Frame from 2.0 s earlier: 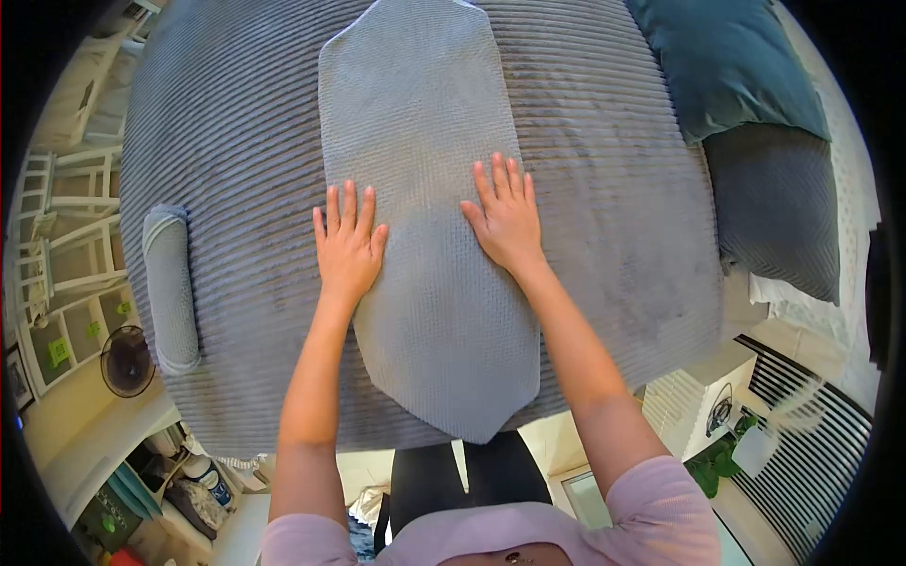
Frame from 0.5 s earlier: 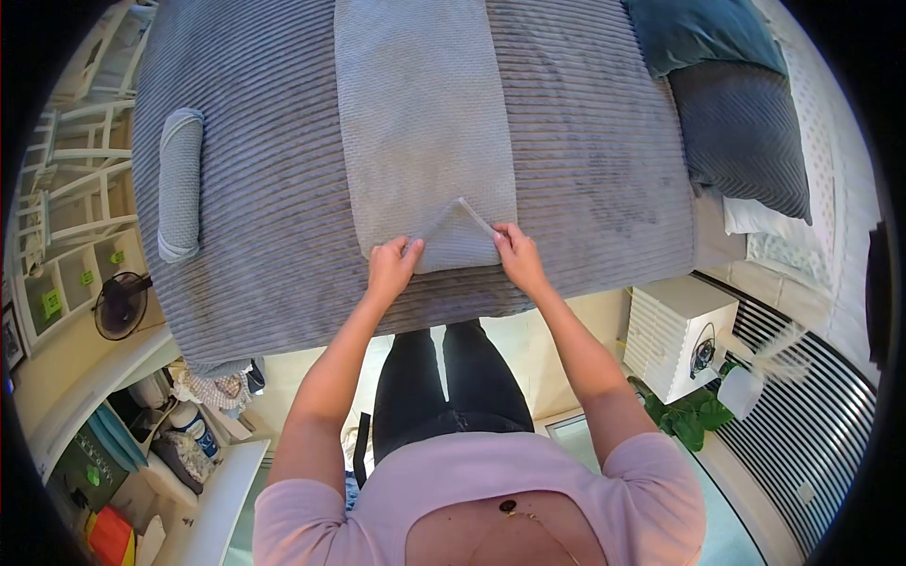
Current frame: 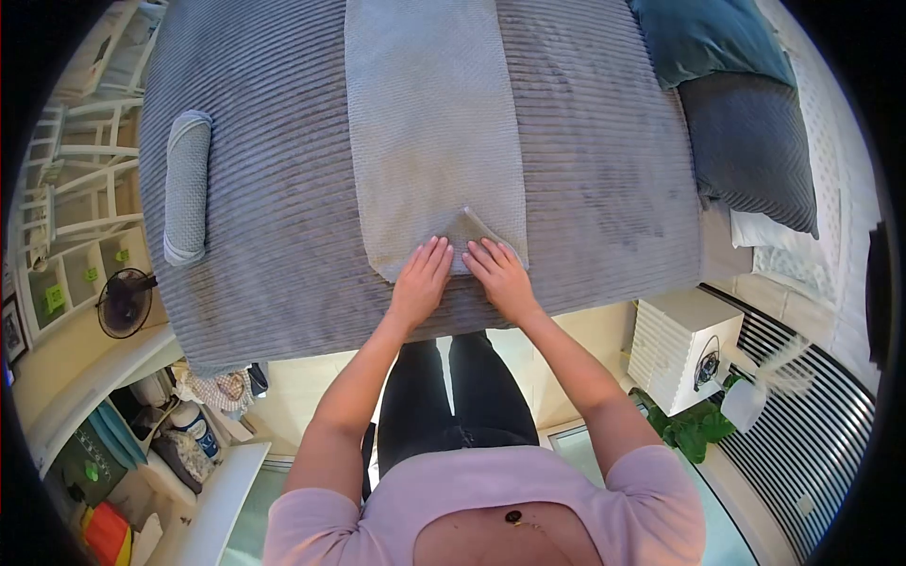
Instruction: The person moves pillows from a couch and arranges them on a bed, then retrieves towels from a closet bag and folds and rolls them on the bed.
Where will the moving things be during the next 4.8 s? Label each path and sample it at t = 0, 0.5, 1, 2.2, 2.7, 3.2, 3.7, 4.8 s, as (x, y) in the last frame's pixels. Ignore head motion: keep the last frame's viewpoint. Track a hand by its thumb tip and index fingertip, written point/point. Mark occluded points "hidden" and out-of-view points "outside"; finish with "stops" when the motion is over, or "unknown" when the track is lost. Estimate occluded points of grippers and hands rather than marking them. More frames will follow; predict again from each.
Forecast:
light gray towel: (437, 141) (433, 126) (435, 122) (428, 82) (425, 62) (425, 50) (423, 39) (427, 70)
left hand: (444, 274)/(450, 252) (445, 214)/(432, 221) (442, 238)/(444, 221) (426, 192)/(426, 166) (425, 126)/(417, 134) (423, 130)/(421, 111) (417, 82)/(402, 93) (419, 107)/(409, 112)
right hand: (481, 274)/(470, 256) (478, 231)/(469, 214) (476, 229)/(461, 215) (458, 177)/(452, 160) (443, 147)/(441, 122) (446, 137)/(442, 117) (430, 102)/(432, 80) (440, 130)/(446, 94)

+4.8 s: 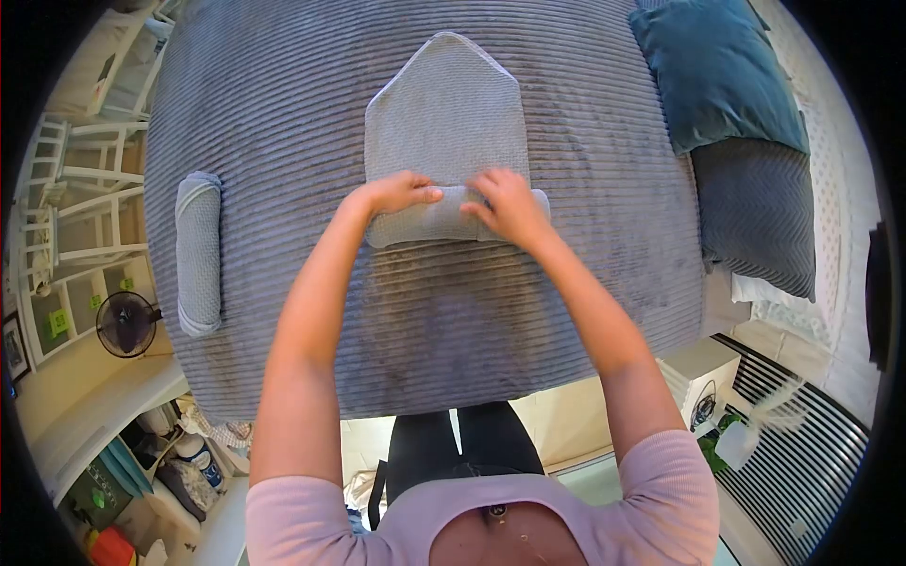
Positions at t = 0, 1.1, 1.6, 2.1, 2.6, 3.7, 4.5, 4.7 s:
light gray towel: (450, 156) (451, 148) (451, 127) (454, 128) (457, 217) (451, 190) (453, 195) (454, 199)
left hand: (441, 198)/(429, 196) (443, 225)/(444, 176) (455, 186)/(445, 132) (427, 174)/(435, 134) (434, 250)/(438, 229) (439, 161)/(415, 126) (443, 184)/(436, 175) (447, 183)/(443, 174)
right hand: (464, 227)/(470, 187) (467, 228)/(467, 184) (467, 167)/(468, 136) (478, 176)/(473, 137) (483, 242)/(472, 207) (448, 141)/(461, 133) (465, 166)/(465, 157) (464, 170)/(464, 163)

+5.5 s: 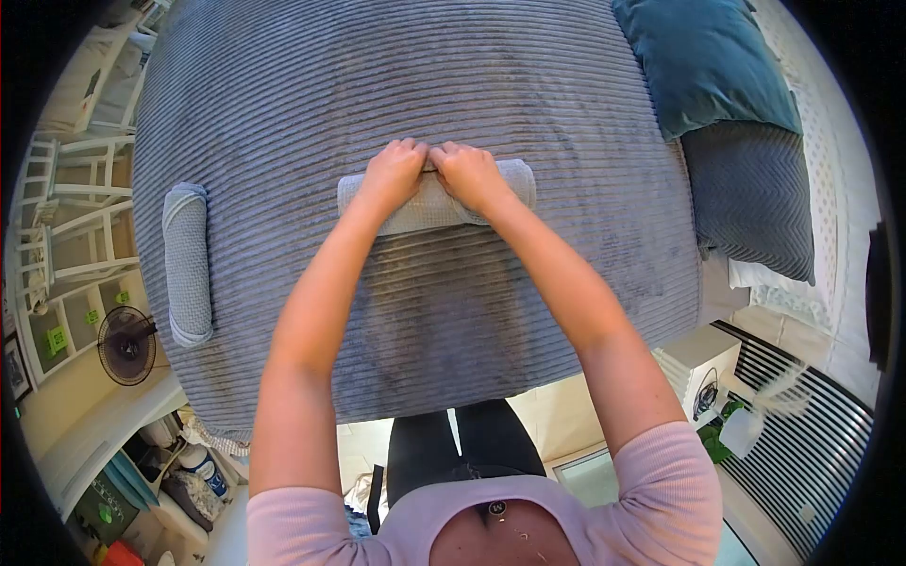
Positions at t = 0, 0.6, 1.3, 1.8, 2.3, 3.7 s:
light gray towel: (436, 197) (470, 289) outside hidden hidden outside
left hand: (418, 170)/(421, 156) (435, 252)/(446, 213) (306, 332)/(299, 317) (228, 281)/(211, 258) (228, 285)/(202, 260) (361, 531)/(354, 527)
right hand: (438, 171)/(442, 166) (463, 248)/(451, 216) unknown

